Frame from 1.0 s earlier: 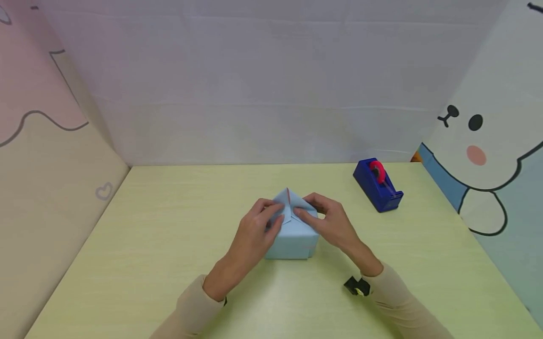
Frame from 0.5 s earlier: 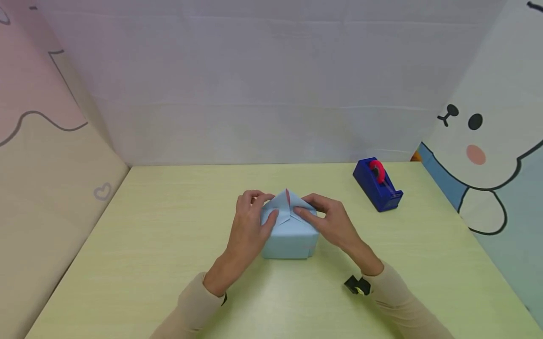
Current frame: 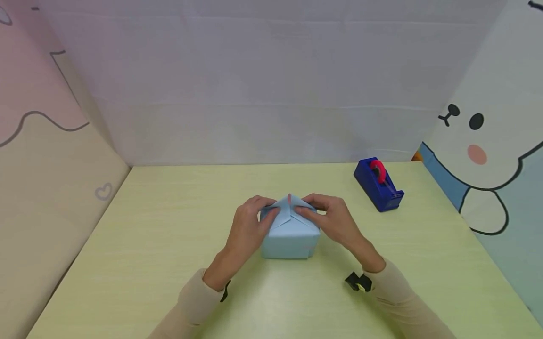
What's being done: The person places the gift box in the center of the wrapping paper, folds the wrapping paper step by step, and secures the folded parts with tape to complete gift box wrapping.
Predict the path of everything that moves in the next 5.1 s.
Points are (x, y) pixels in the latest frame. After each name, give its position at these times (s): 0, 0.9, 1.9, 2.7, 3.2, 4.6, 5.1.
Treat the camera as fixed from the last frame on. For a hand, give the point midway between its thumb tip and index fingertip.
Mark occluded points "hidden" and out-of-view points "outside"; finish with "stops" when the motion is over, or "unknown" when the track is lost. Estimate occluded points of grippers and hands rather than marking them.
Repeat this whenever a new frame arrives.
left hand: (277, 208) (275, 208) (271, 212) (276, 222) (279, 231) (286, 238) (284, 240)
right hand: (295, 209) (300, 208) (304, 210) (302, 226) (303, 229) (298, 238) (299, 239)

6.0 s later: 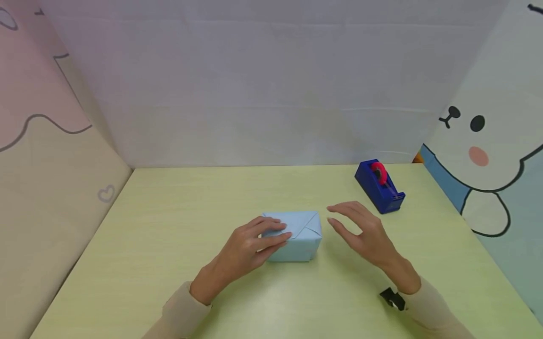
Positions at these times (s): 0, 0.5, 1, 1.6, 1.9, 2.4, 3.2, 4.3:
right hand: (328, 217) (349, 206) (365, 198) (384, 194) (391, 195) (396, 194) (393, 192) (397, 197)

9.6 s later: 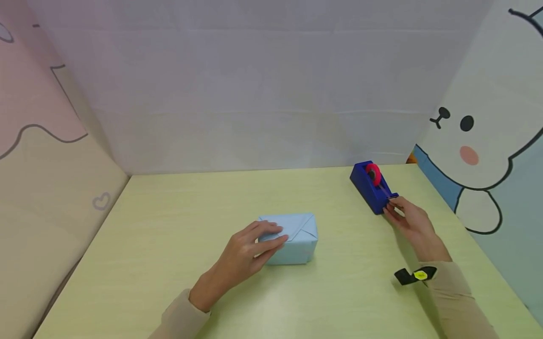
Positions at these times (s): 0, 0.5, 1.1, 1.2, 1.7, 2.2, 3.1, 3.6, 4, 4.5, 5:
strip of translucent pink tape: hidden hidden hidden hidden hidden (352, 207) (323, 215) (312, 223) (299, 233) (288, 238) (287, 239)
right hand: (390, 197) (384, 202) (375, 206) (372, 206) (363, 204) (353, 208) (325, 220) (314, 230) (301, 238) (289, 243) (287, 245)

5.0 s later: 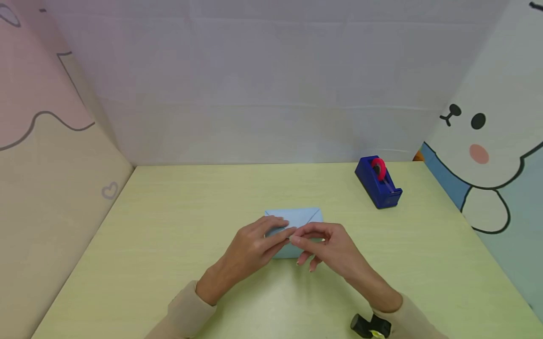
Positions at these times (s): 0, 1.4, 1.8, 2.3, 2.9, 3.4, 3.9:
left hand: (290, 236) (294, 236) (293, 236) (291, 235) (284, 237) (278, 236) (270, 226)
right hand: (293, 240) (300, 253) (299, 258) (310, 242) (315, 229) stops

